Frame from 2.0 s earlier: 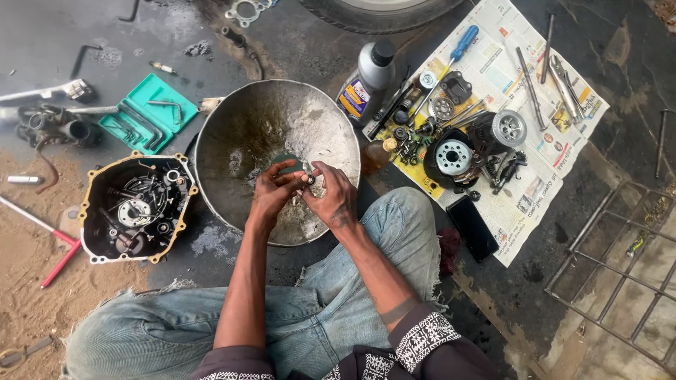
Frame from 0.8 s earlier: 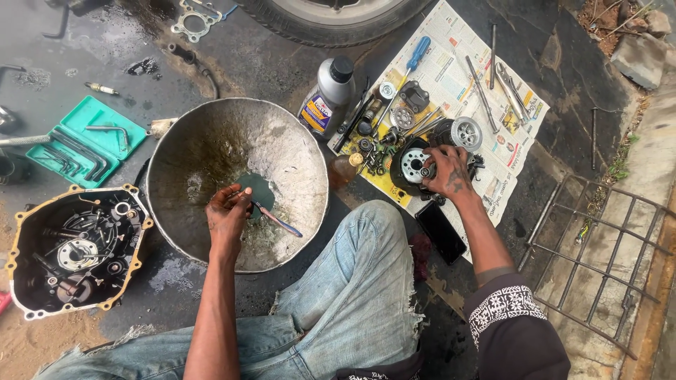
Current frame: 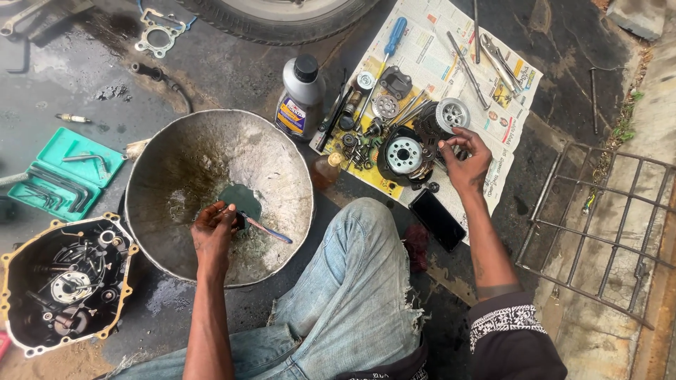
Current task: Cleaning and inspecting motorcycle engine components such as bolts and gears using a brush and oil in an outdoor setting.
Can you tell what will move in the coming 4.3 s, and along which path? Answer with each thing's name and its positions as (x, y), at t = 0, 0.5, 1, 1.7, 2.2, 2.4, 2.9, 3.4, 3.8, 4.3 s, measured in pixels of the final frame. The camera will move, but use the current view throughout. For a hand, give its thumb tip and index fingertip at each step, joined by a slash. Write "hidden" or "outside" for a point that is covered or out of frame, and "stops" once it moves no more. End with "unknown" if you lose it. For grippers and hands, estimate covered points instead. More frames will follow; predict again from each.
pink and blue toothbrush: (266, 229) (266, 229) (266, 229) (266, 229) (266, 229) (266, 229) (266, 229) (266, 229) (266, 229) (253, 223)
round silver bearing plate with holes: (71, 286) (71, 286) (71, 286) (64, 294) (76, 292) (98, 292) (63, 301) (130, 244) (212, 213) (195, 218)
left hand: (233, 209)/(224, 204) (231, 208)/(219, 203) (257, 204)/(239, 193) (278, 195)/(266, 190) (265, 196)/(255, 190) (207, 201)/(202, 196) (172, 226)/(185, 216) (221, 200)/(242, 194) (187, 208)/(203, 192) (167, 213)/(181, 192)
right hand: (440, 147)/(451, 132) (259, 229)/(254, 213) (152, 246)/(140, 230) (55, 299)/(46, 281) (80, 294)/(58, 284) (101, 296)/(79, 287) (64, 302)/(57, 300) (154, 258)/(133, 260) (259, 233)/(258, 215) (271, 238)/(264, 222)

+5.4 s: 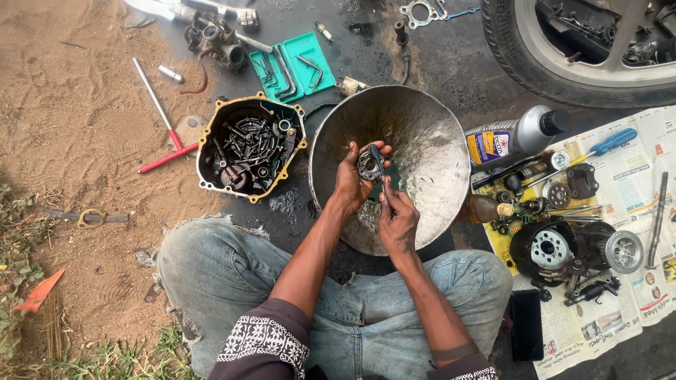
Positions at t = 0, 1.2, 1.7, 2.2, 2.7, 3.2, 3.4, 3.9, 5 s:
pink and blue toothbrush: (384, 179) (373, 192) (382, 187) (381, 187) (398, 196) (391, 182) (377, 185) (382, 182) (403, 198)
round silver bearing plate with holes: (369, 165) (364, 159) (365, 159) (368, 161) (359, 153) (359, 154) (366, 157) (359, 155) (364, 161)
left hand: (351, 143)/(381, 144) (342, 137)/(375, 138) (345, 138)/(375, 137) (346, 138)/(371, 137) (345, 138)/(364, 130) (342, 140)/(366, 132) (347, 141)/(372, 135) (341, 142)/(365, 135) (351, 144)/(369, 141)
right hand: (382, 197)/(384, 177) (377, 209)/(375, 190) (385, 201)/(381, 185) (387, 203)/(382, 185) (404, 211)/(403, 199) (395, 196)/(394, 181) (380, 196)/(377, 180) (386, 197)/(385, 182) (406, 205)/(406, 196)

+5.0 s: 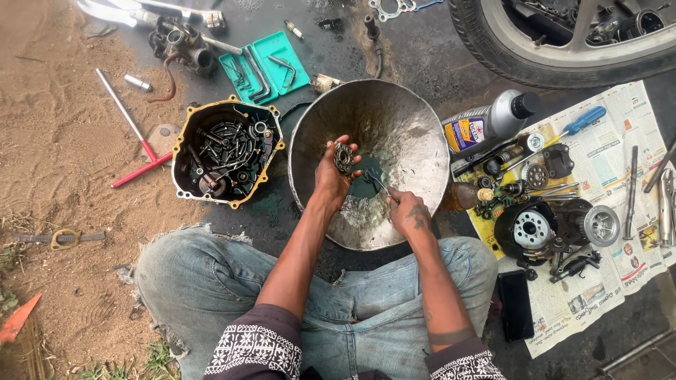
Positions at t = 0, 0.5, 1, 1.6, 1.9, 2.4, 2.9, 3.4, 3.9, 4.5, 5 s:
pink and blue toothbrush: (386, 192) (350, 185) (362, 174) (359, 174) (360, 179) (364, 173) (386, 193) (373, 179) (380, 178) (376, 178) (388, 189)
left hand: (329, 142)/(347, 138) (324, 144)/(352, 141) (326, 144)/(358, 143) (322, 137)/(352, 140) (333, 140)/(358, 137) (339, 140)/(364, 136) (333, 141)/(348, 132) (343, 150)/(359, 149) (349, 150)/(362, 158) (348, 151)/(357, 154) (334, 146)/(349, 148)
right hand: (389, 199)/(389, 190) (354, 203)/(353, 183) (365, 189)/(365, 172) (365, 190)/(365, 168) (365, 195)/(364, 178) (364, 190)/(366, 167) (388, 204)/(388, 191) (386, 193)/(374, 175) (395, 187)/(379, 174) (385, 181)/(377, 169) (389, 194)/(389, 191)

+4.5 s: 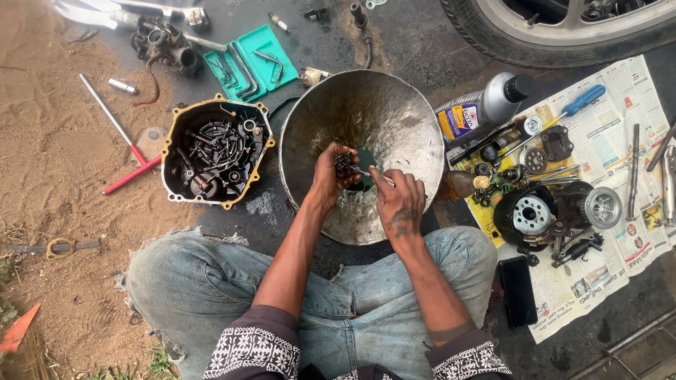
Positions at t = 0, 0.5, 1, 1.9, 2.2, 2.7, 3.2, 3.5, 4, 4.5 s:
pink and blue toothbrush: (372, 176) (386, 186) (352, 186) (359, 182) (374, 186) (387, 160) (392, 219) (404, 199) (393, 175) (363, 174)
round silver bearing plate with holes: (344, 165) (338, 160) (343, 159) (329, 149) (334, 145) hidden hidden hidden (359, 151) (356, 145)
left hand: (343, 149)/(352, 152) (329, 144)/(344, 146) (324, 144)/(350, 142) (331, 136)/(335, 138) (351, 145)/(345, 139) (421, 149)/(405, 143) unknown
right hand: (381, 179)/(373, 167) (387, 191)/(387, 188) (352, 198)/(350, 178) (364, 193)/(361, 177) (379, 199)/(378, 187) (390, 181)/(388, 168) (388, 221)/(387, 207) (401, 208)/(401, 197) (392, 187)/(392, 169) (365, 190)/(365, 170)

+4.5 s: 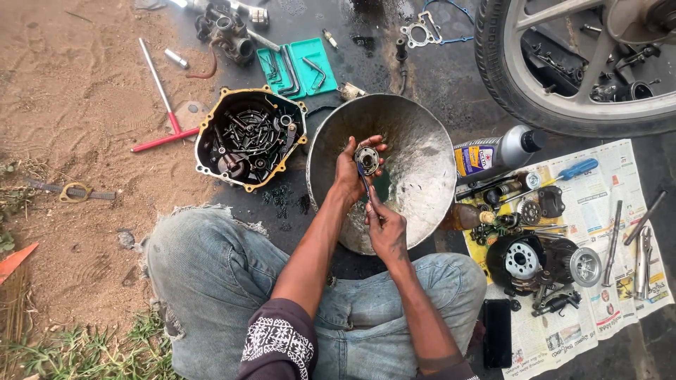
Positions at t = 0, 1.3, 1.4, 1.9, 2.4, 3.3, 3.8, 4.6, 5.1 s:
pink and blue toothbrush: (368, 190) (379, 176) (374, 182) (378, 175) (383, 177) (384, 218) stops
round silver bearing plate with holes: (367, 160) (366, 163) (366, 164) (365, 160) (363, 160) (363, 157) (371, 160) (379, 162) (385, 157)
clear plastic bottle of amber liquid: (466, 217) (466, 217) (466, 217) (466, 217) (466, 217) (460, 216) (457, 215) (500, 190) (477, 195)
left hand: (354, 139)/(382, 142) (357, 143)/(381, 143) (353, 142)/(381, 144) (352, 142)/(377, 142) (348, 141)/(373, 140) (354, 141)/(373, 138) (364, 140)/(383, 143) (387, 172)/(388, 156) (392, 168)/(391, 149)
right hand: (368, 206)/(372, 187) (379, 189)/(382, 169) (376, 193)/(377, 172) (377, 192)/(382, 172) (383, 194)/(387, 175) (436, 210)/(444, 196) (450, 223)/(461, 214) (509, 187)/(492, 180) (465, 190)/(480, 187)

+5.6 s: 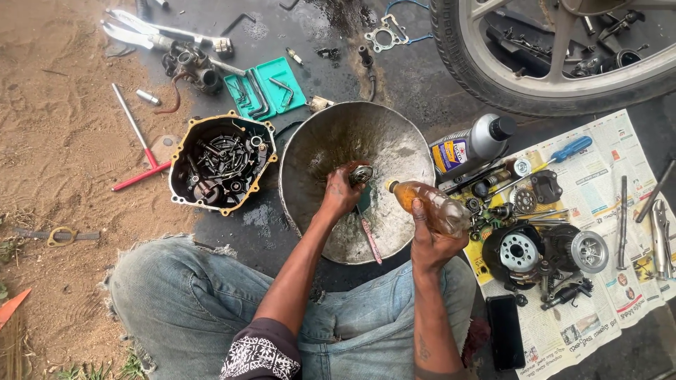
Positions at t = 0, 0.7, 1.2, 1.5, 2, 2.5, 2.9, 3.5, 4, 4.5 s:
round silver bearing plate with holes: (361, 174) (358, 169) (358, 167) (362, 164) (367, 167) (362, 162) (359, 161) (359, 163) (367, 160) (363, 165)
clear plastic bottle of amber liquid: (430, 206) (419, 213) (430, 213) (438, 213) (436, 216) (446, 215) (446, 214) (465, 206) (453, 201) (444, 202)
left hand: (362, 186)/(367, 164) (368, 182)/(362, 158) (377, 178)/(353, 141) (360, 167)/(371, 150) (360, 154)/(378, 162) (355, 149)/(363, 160) (357, 152)/(358, 162) (366, 160)/(362, 156) (377, 172)/(361, 142) (374, 188)/(364, 136)
right hand: (418, 203)/(436, 199) (409, 212)/(428, 205) (420, 211)/(441, 204) (426, 211)/(445, 204) (421, 211)/(435, 205) (425, 210)/(440, 205) (425, 207)/(439, 201) (444, 202)/(456, 196) (465, 194)/(444, 191) (452, 200)/(432, 197)

